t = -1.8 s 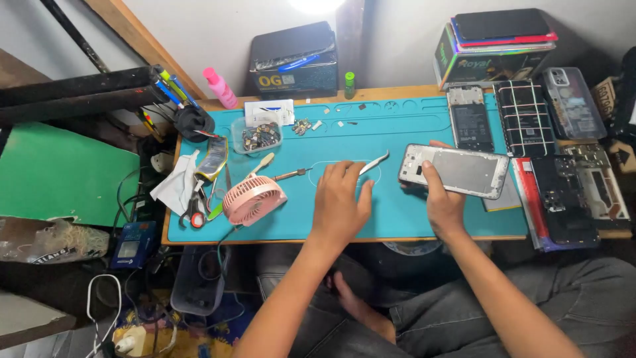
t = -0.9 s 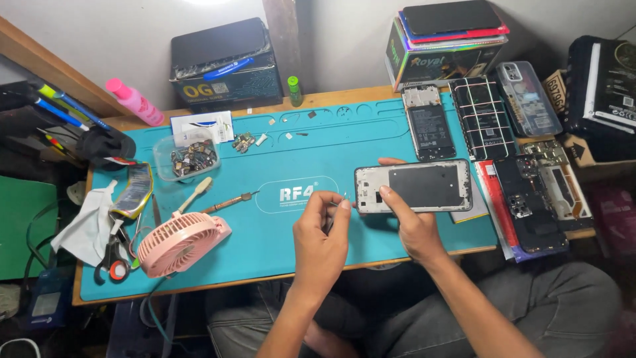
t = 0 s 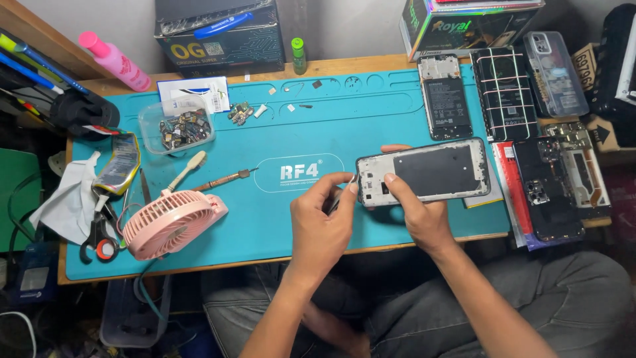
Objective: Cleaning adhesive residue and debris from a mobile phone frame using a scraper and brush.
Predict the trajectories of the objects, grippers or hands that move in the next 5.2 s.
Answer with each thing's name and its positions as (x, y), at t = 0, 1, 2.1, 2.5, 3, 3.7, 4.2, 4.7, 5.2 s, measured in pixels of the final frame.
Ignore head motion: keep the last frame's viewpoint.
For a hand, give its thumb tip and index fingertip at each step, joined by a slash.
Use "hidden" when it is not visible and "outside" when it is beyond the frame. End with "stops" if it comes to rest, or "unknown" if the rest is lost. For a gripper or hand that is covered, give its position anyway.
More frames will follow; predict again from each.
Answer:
silver and black phone frame: (423, 173) (423, 174) (428, 172) (427, 173) (432, 182) (434, 185) (430, 178) stops
thin metal scraper tool: (337, 200) (333, 214) (343, 222) (341, 224) (352, 217) (354, 213) (337, 210) (348, 248) (344, 356)
left hand: (349, 188)/(355, 180) (348, 203)/(356, 188) (357, 213)/(364, 193) (355, 216)/(361, 194) (360, 214)/(363, 199) (365, 210)/(364, 193) (355, 202)/(361, 193) (383, 257)/(375, 238) outside/(351, 357)
right hand: (386, 178)/(389, 158) (392, 184)/(392, 150) (387, 173)/(395, 157) (390, 174)/(397, 158) (389, 173)/(397, 158) (390, 170)/(397, 157) (388, 172)/(394, 157) (399, 169)/(409, 139) (394, 170)/(403, 142)

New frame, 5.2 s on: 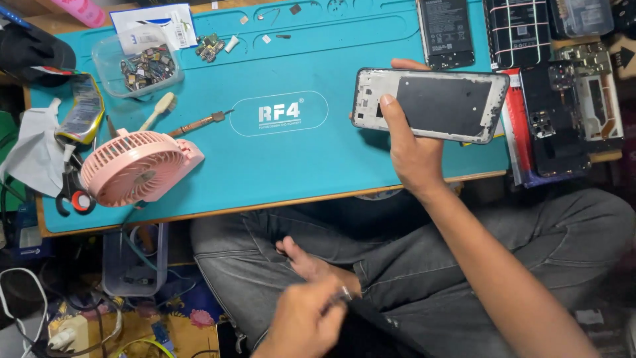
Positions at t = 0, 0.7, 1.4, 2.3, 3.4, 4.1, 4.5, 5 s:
silver and black phone frame: (428, 104) (428, 101) (425, 102) (416, 98) (395, 81) (386, 82) stops
thin metal scraper tool: (336, 297) (305, 190) (330, 148) (319, 136) (321, 162) (323, 159) (324, 161) (327, 142)
left hand: (334, 308)/(342, 299) (319, 183)/(327, 174) (344, 139)/(349, 127) (331, 124)/(336, 111) (336, 154)/(342, 140) (338, 157)/(349, 143) (337, 156)/(350, 147) (334, 138)/(338, 136)
right hand: (386, 100)/(397, 63) (383, 106)/(396, 60) (373, 101)/(388, 73) (377, 117)/(384, 75) (454, 56)/(370, 32) (428, 43)/(351, 38) (424, 42)/(351, 40) (427, 41)/(362, 33)

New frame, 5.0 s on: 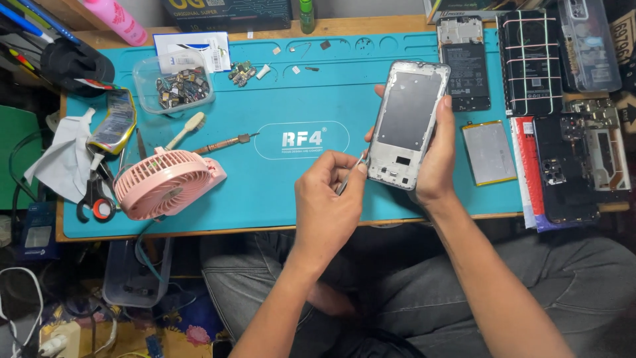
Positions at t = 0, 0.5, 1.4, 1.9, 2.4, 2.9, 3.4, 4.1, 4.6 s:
thin metal scraper tool: (350, 175) (355, 156) (357, 122) (359, 123) (357, 128) (363, 89) stops
left hand: (357, 172)/(360, 171) (363, 148)/(366, 148) (366, 115)/(370, 119) (367, 116)/(369, 123) (367, 118)/(369, 122) (372, 81)/(380, 66) (377, 79)/(375, 65) (385, 80)/(380, 67) (384, 80)/(381, 68)
right hand: (452, 93)/(389, 77) (446, 93)/(415, 74) (437, 105)/(405, 91) (439, 103)/(415, 83) (441, 106)/(412, 89) (439, 98)/(384, 97) (436, 102)/(383, 100) stops

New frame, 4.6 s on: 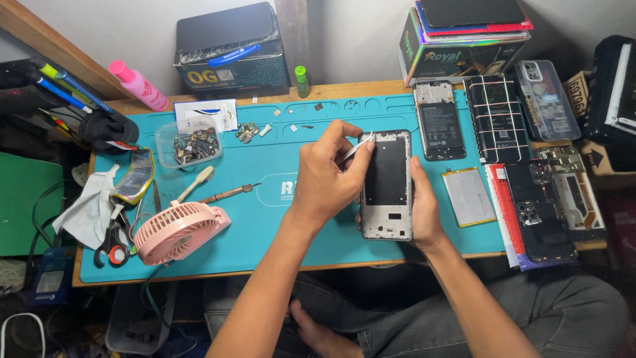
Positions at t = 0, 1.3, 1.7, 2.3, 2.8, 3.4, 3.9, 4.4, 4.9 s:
thin metal scraper tool: (353, 151) (353, 154) (351, 153) (348, 154) (349, 155) (345, 168) (340, 162) (339, 166) (338, 157)
left hand: (367, 145)/(364, 136) (368, 148)/(368, 136) (367, 148)/(371, 134) (363, 150)/(364, 139) (365, 148)/(365, 137) (357, 163)/(362, 146) (354, 155)/(358, 145) (352, 156)/(350, 146) (353, 150)/(352, 139)
right hand: (414, 162)/(373, 155) (419, 160)/(369, 166) (420, 160)/(370, 166) (416, 161)/(367, 169) (416, 162)/(367, 169) (417, 165)/(377, 157) (415, 165)/(368, 171) stops

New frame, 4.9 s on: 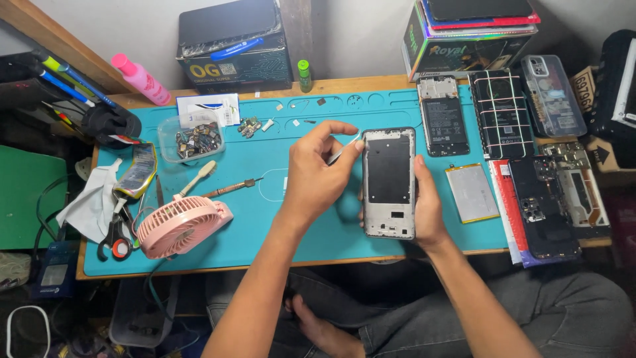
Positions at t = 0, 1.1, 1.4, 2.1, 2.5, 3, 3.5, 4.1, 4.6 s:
silver and black phone frame: (390, 183) (387, 187) (404, 174) (404, 172) (397, 174) (400, 173) (391, 176) stops
thin metal scraper tool: (341, 152) (342, 196) (335, 227) (340, 234) (344, 215) (345, 232) stops
left hand: (356, 145)/(355, 134) (357, 187)/(353, 194) (350, 219)/(348, 218) (355, 224)/(359, 212) (357, 206)/(356, 208) (359, 227)/(356, 230) (359, 223)/(356, 229) (357, 230)/(353, 235) (352, 226)/(350, 227)
right hand: (421, 157)/(369, 166) (421, 162)/(388, 161) (447, 157)/(385, 161) (444, 156)/(385, 161) (427, 159)/(388, 150) (438, 150)/(380, 161) (424, 149)/(372, 167) (418, 148)/(368, 170) (426, 149)/(373, 164)

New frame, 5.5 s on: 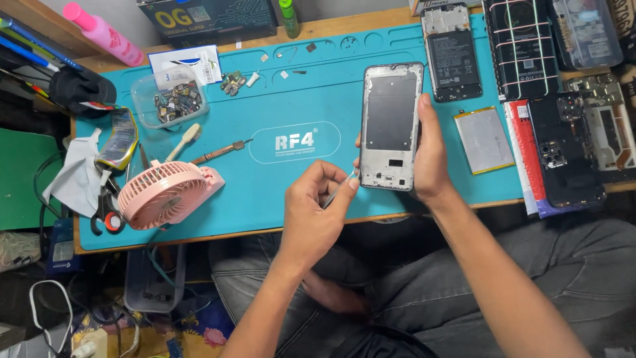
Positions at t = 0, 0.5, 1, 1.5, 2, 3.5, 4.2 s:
thin metal scraper tool: (337, 192) (339, 186) (335, 174) (337, 181) (340, 141) (333, 122) (325, 114)
left hand: (351, 183)/(349, 187) (354, 178)/(350, 185) (350, 165)/(345, 171) (351, 169)/(347, 179) (351, 128)/(347, 138) (343, 110)/(342, 119) (339, 108)/(346, 90)
right hand: (430, 94)/(367, 120) (433, 94)/(369, 118) (416, 99)/(373, 101) (416, 97)/(376, 102) (421, 109)/(383, 108) (415, 105)/(373, 105) (421, 101)/(371, 114)

